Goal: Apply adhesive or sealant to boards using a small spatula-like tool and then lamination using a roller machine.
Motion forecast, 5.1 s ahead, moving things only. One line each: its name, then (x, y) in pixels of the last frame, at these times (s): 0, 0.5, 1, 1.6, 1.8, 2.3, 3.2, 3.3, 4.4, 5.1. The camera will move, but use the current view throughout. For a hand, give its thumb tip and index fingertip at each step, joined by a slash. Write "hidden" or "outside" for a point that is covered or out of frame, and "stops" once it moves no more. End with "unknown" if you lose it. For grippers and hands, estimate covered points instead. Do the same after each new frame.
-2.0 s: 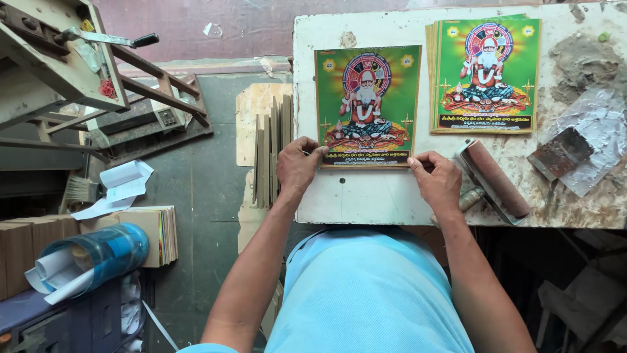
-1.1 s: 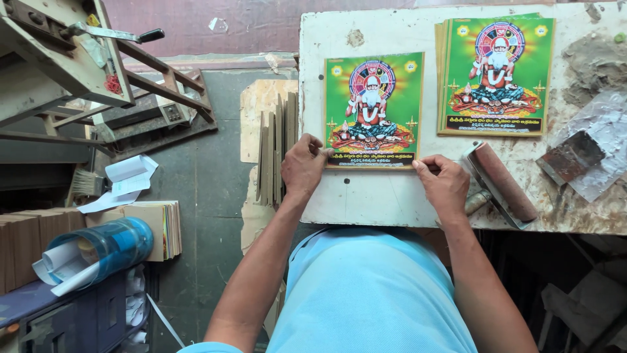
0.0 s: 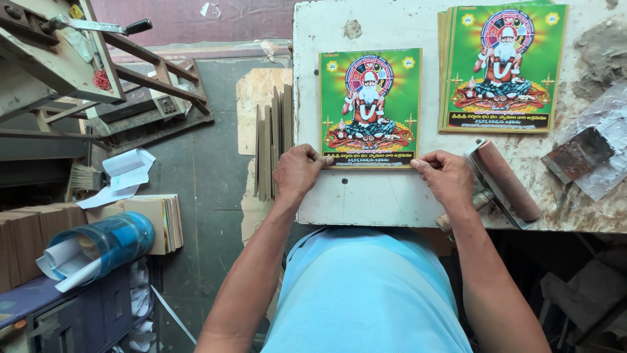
green deity poster on board: (369, 109) (369, 110) (370, 115) (365, 124) (368, 120) (370, 120) (366, 115) (367, 114) (371, 90) (378, 114)
hand roller with wooden handle: (502, 184) (502, 184) (502, 184) (502, 184) (502, 184) (502, 184) (490, 177) (469, 191) (383, 127) (390, 143)
left hand: (332, 162)/(315, 163) (332, 164)/(315, 165) (335, 161)/(314, 163) (325, 76)/(314, 82) (326, 73)/(314, 79) (331, 68)/(317, 74) (325, 145)/(312, 141) (324, 145)/(311, 139) (330, 135)/(312, 110) (340, 163)/(333, 147)
right hand: (413, 163)/(419, 164) (412, 166)/(419, 165) (414, 153)/(421, 157) (405, 78)/(416, 81) (408, 75)/(418, 78) (415, 127)/(431, 125) (485, 192)/(492, 187) (508, 180)/(510, 186) (401, 101)/(403, 109) (387, 117)/(389, 118)

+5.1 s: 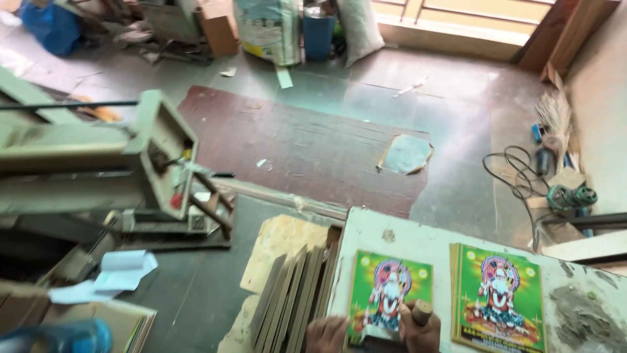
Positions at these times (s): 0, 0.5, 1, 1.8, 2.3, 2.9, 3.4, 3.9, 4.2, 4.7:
green deity poster on board: (391, 297) (385, 305) (388, 313) (386, 308) (388, 305) (385, 306) (379, 301) (383, 301) (380, 304) (386, 295)
hand roller with wooden handle: (404, 333) (399, 255) (386, 307) (382, 300) (372, 347) (382, 262) (440, 263) (423, 315) outside (358, 334)
left hand: (347, 334)/(346, 316) outside/(334, 329) outside/(335, 311) outside/(322, 299) (357, 350)/(316, 307) (351, 350)/(341, 308) outside/(336, 312) outside/(335, 309) (338, 335)/(335, 309) (332, 334)/(332, 309)
right hand: (401, 304)/(402, 305) (405, 232)/(407, 242) (399, 286)/(400, 290) (380, 268)/(380, 271) (359, 320)/(363, 324) (373, 241)/(375, 247) (464, 247)/(462, 251) (429, 279)/(430, 287) (409, 351)/outside (316, 336)/(322, 316)

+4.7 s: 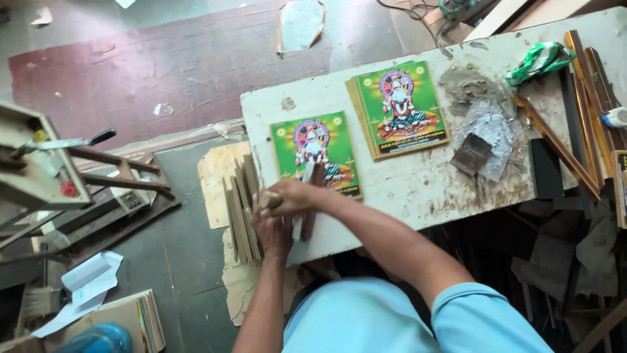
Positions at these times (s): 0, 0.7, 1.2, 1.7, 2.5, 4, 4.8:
green deity poster on board: (315, 159) (305, 167) (308, 170) (304, 169) (303, 175) (449, 178) outside
hand roller with wooden handle: (309, 201) (447, 168) (498, 164) stops
gold frame moulding strip: (558, 146) (558, 146) (558, 146) (546, 148) (545, 142) (602, 98) (602, 98)
left hand: (288, 213)/(277, 194) (293, 212)/(276, 193) (294, 214)/(265, 195) (292, 215)/(262, 197) (293, 220)/(257, 198) (321, 196)/(328, 190) unknown
right hand: (269, 218)/(271, 203) (366, 195)/(375, 190) (522, 173)/(548, 169) (516, 174)/(549, 169) (561, 179)/(573, 168) (474, 209)/(456, 208) outside

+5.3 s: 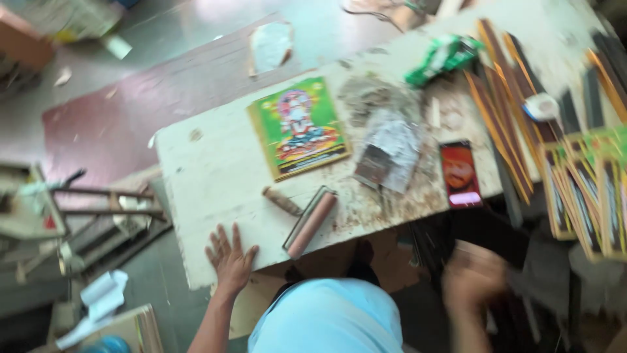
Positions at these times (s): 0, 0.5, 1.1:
left hand: (256, 248)/(233, 225) (257, 263)/(226, 241) outside/(191, 351)
right hand: (408, 233)/(415, 229) (248, 248)/(246, 229) (228, 235)/(226, 206)

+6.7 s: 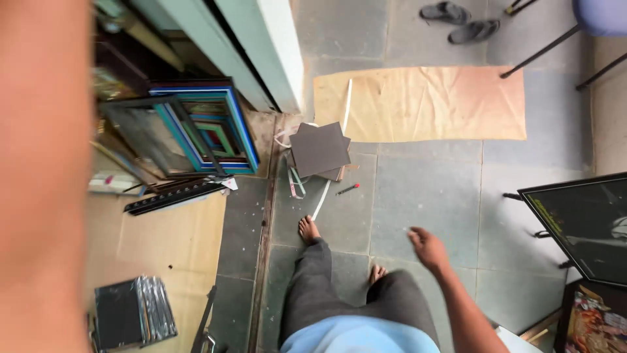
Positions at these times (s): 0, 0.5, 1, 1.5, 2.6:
bunch of dark brown boards: (319, 149) (275, 174) (285, 130) (292, 107) (305, 129)
right hand: (409, 233)/(412, 228) (307, 191)/(322, 184) (311, 134)/(339, 124) (315, 116)/(337, 99) (289, 146)/(290, 125)

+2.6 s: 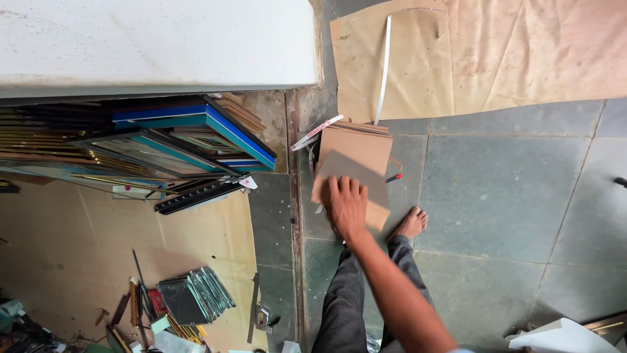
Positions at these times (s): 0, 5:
bunch of dark brown boards: (351, 186) outside
left hand: (262, 351)/(259, 344) outside
right hand: (330, 200)/(333, 178) outside

